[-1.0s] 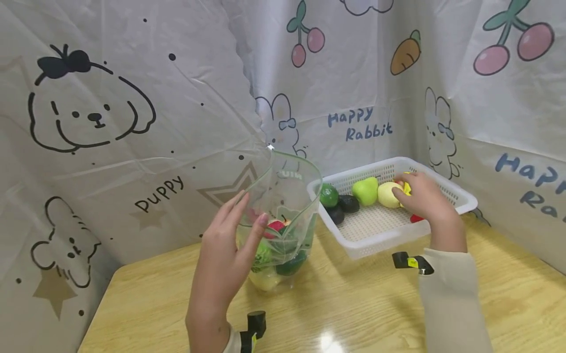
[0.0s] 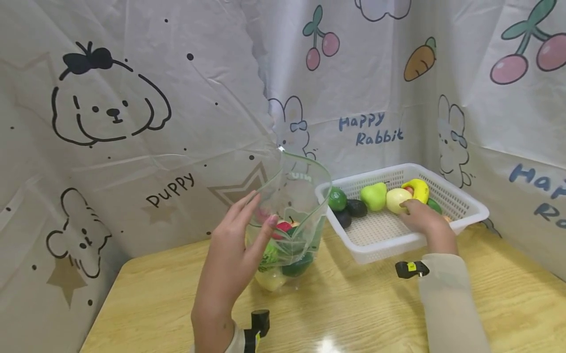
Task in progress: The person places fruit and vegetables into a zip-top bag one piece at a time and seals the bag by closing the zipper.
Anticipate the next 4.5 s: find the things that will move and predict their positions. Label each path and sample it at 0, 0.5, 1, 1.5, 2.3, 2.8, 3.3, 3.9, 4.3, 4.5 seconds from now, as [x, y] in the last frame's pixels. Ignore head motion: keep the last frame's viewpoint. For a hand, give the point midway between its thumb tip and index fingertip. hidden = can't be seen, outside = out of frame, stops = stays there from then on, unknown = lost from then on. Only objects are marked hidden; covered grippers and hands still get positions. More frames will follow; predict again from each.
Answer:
yellow banana: [419, 188] [419, 188] [408, 187] [415, 194] [385, 220] [383, 234] [384, 231] [378, 206] [384, 150] [381, 157]
right hand: [388, 207] [391, 204] [401, 189] [397, 199] [387, 220] [386, 237] [386, 232] [371, 210] [367, 164] [355, 167]

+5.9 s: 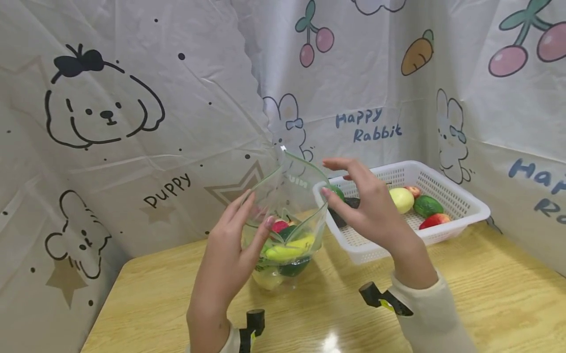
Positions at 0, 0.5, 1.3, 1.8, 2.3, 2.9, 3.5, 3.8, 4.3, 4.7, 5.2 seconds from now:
smooth green lime: [335, 194] [335, 194] [335, 194] [335, 194] [335, 194] [328, 199] [329, 202] [332, 196] [309, 139] [282, 129] [283, 156]
clear zip-top bag with green zipper: [284, 222] [284, 221] [282, 221] [280, 222] [279, 223] [276, 224] [273, 224] [273, 225] stops
right hand: [317, 179] [329, 175] [327, 204] [324, 204] [324, 208] [320, 200] [324, 204] [324, 196] [302, 147] [280, 139] [276, 163]

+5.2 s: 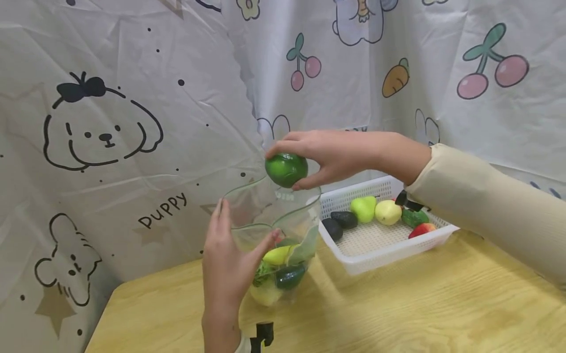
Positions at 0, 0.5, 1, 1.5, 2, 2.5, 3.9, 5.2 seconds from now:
smooth green lime: [287, 169] [275, 173] [267, 222] stops
red and yellow fruit: [423, 231] [423, 231] [423, 231] [423, 231] [423, 231] [423, 231] [388, 239] [367, 241]
right hand: [275, 176] [268, 180] [267, 181] [276, 176] [307, 159] [367, 166] [372, 237] [353, 243]

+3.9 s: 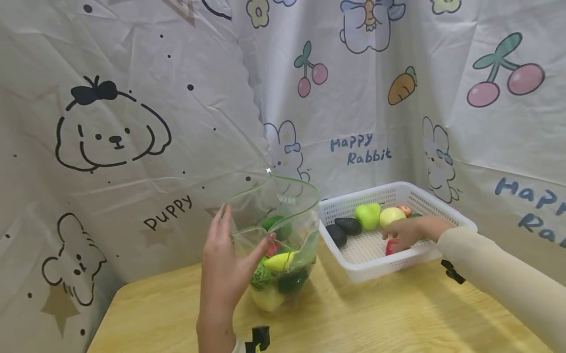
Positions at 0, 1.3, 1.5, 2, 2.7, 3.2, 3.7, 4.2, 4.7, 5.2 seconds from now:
red and yellow fruit: [393, 246] [372, 247] [368, 241] [351, 202] [294, 155] [281, 167] [282, 195] [298, 230] stops
right hand: [377, 244] [358, 249] [353, 242] [336, 205] [285, 163] [270, 173] [269, 171] [273, 171] [290, 168] [340, 181]

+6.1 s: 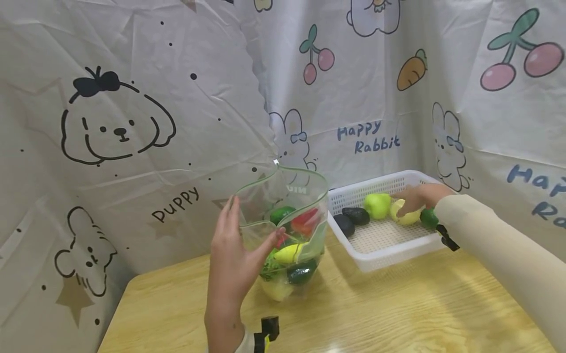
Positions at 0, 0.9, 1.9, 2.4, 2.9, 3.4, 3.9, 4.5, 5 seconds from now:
pale yellow pear: [404, 212] [405, 223] [395, 231] [387, 226] [366, 185] [333, 138] [289, 135] [277, 163] [281, 177]
right hand: [384, 207] [384, 221] [374, 235] [367, 227] [350, 189] [319, 147] [273, 147] [259, 177] [253, 165]

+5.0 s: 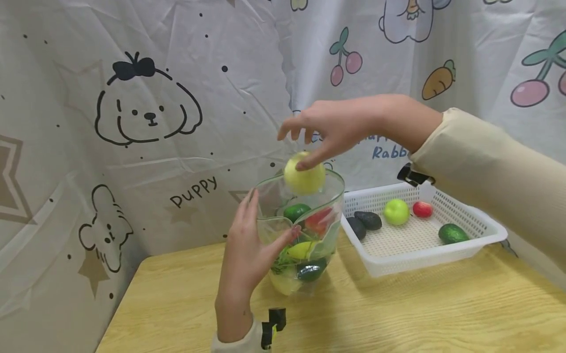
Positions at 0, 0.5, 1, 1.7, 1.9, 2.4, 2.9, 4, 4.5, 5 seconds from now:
pale yellow pear: [304, 174] [316, 225] stops
bumpy green avocado: [453, 233] [453, 233] [453, 233] [453, 233] [453, 233] [452, 232] [423, 236] [399, 196] [373, 150] [329, 153]
right hand: [284, 159] [283, 147] [300, 145] [392, 157] [412, 195] [423, 235] [400, 241] [377, 199] [348, 157] [306, 161]

